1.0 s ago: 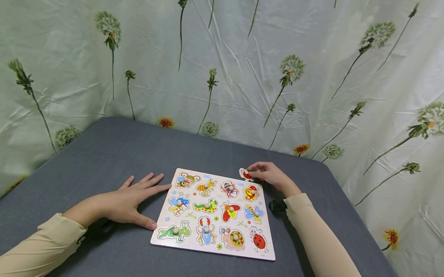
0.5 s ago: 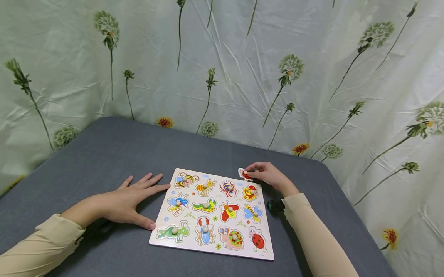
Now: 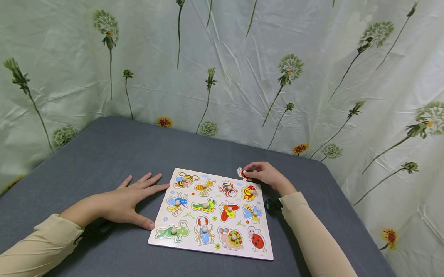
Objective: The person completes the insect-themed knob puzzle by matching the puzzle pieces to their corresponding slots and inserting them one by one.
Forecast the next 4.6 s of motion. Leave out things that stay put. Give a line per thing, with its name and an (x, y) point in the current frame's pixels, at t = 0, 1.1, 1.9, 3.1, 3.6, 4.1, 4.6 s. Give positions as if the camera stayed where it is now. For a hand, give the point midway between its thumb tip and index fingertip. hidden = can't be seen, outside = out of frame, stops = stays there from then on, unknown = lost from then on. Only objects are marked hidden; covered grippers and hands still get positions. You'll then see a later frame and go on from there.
red ladybug puzzle piece: (245, 174) (251, 175) (261, 181) (264, 212) (265, 223) (261, 232) (258, 238)
right hand: (243, 174) (250, 175) (259, 182) (262, 213) (263, 223) (258, 232) (255, 239)

